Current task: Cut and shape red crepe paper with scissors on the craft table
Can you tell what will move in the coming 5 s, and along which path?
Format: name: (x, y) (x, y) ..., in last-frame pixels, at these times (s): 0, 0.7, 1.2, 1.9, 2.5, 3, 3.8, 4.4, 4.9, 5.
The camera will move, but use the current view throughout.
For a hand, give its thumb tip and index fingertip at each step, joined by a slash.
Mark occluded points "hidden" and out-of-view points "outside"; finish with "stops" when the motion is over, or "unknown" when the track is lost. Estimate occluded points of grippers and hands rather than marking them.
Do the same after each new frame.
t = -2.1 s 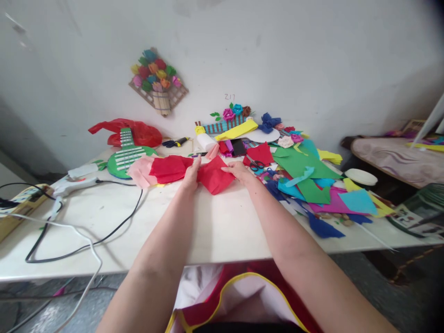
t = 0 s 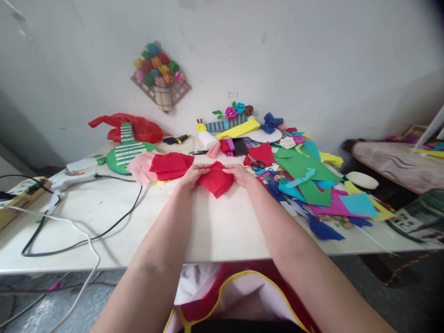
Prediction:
red crepe paper piece: (216, 180) (216, 182) (217, 182) (219, 184) (217, 185) (218, 184) (216, 169) (219, 171) stops
left hand: (211, 171)/(213, 167) (209, 171)/(211, 169) (212, 172)/(212, 168) (214, 174)/(215, 167) (217, 171)/(215, 173) (217, 172)/(214, 173) (209, 161)/(205, 167) (213, 164)/(208, 168) stops
right hand: (223, 172)/(221, 167) (226, 172)/(221, 167) (225, 167)/(222, 168) (221, 170)/(222, 172) (219, 170)/(223, 174) (220, 168)/(226, 173) (231, 153)/(222, 164) (221, 165)/(222, 163) (219, 168)/(219, 165) (219, 170)/(219, 165)

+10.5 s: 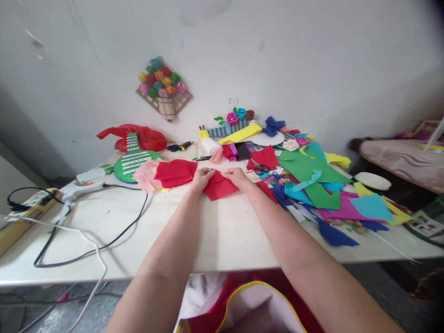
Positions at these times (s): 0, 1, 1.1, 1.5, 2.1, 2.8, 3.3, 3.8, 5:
red crepe paper piece: (220, 187) (222, 189) (222, 190) (221, 189) (221, 190) (220, 187) (220, 183) (217, 172) (218, 169)
left hand: (217, 170)/(213, 174) (219, 173)/(216, 176) (219, 173)/(216, 176) (219, 172)/(216, 176) (220, 174)/(215, 178) (218, 170)/(213, 175) (215, 168)/(212, 174) (204, 163)/(205, 169) (206, 164)/(205, 167)
right hand: (221, 173)/(228, 178) (220, 175)/(224, 178) (220, 175)/(225, 178) (220, 175)/(225, 179) (220, 176)/(224, 180) (222, 172)/(224, 177) (225, 168)/(225, 173) (218, 174)/(219, 178) (217, 176)/(219, 175)

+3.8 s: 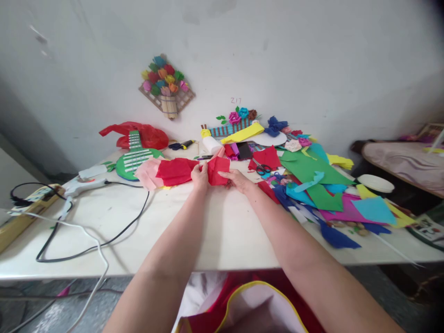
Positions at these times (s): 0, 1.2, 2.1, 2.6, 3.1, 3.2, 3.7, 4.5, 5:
red crepe paper piece: (219, 171) (220, 168) (220, 173) (222, 177) (220, 178) (220, 178) stops
left hand: (206, 162)/(207, 168) (207, 163)/(207, 165) (213, 165)/(210, 172) stops
right hand: (220, 173)/(220, 177) (218, 175)/(221, 174) (216, 181)/(220, 181) (222, 170)/(223, 173) (222, 170)/(221, 172) (222, 170)/(221, 172) (222, 171)/(220, 171) (221, 172)/(217, 167) (224, 175)/(216, 173)

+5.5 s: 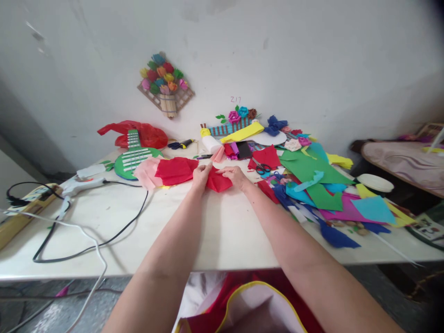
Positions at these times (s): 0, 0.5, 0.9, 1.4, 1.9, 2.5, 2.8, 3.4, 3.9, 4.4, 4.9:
left hand: (211, 165)/(210, 171) (210, 162)/(212, 171) (214, 163)/(213, 174) (217, 164)/(215, 175) stops
right hand: (224, 174)/(216, 174) (222, 174)/(217, 165) (224, 174)/(220, 163) (223, 172)/(220, 170) (222, 173)/(220, 171) (223, 172)/(222, 173) (223, 171)/(226, 174) stops

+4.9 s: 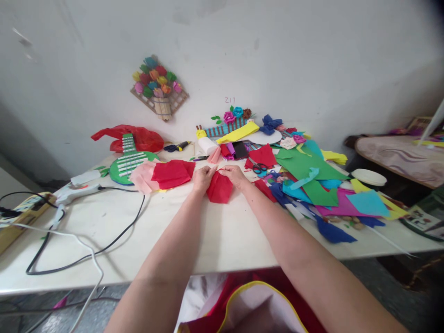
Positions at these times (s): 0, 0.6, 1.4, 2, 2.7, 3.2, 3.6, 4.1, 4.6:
right hand: (220, 171)/(224, 175) (220, 170)/(223, 175) (218, 172)/(218, 171) (219, 172)/(218, 170) (220, 174)/(215, 170) (222, 170)/(216, 173) (223, 165)/(220, 171) (220, 172)/(215, 165) (221, 174)/(214, 167)

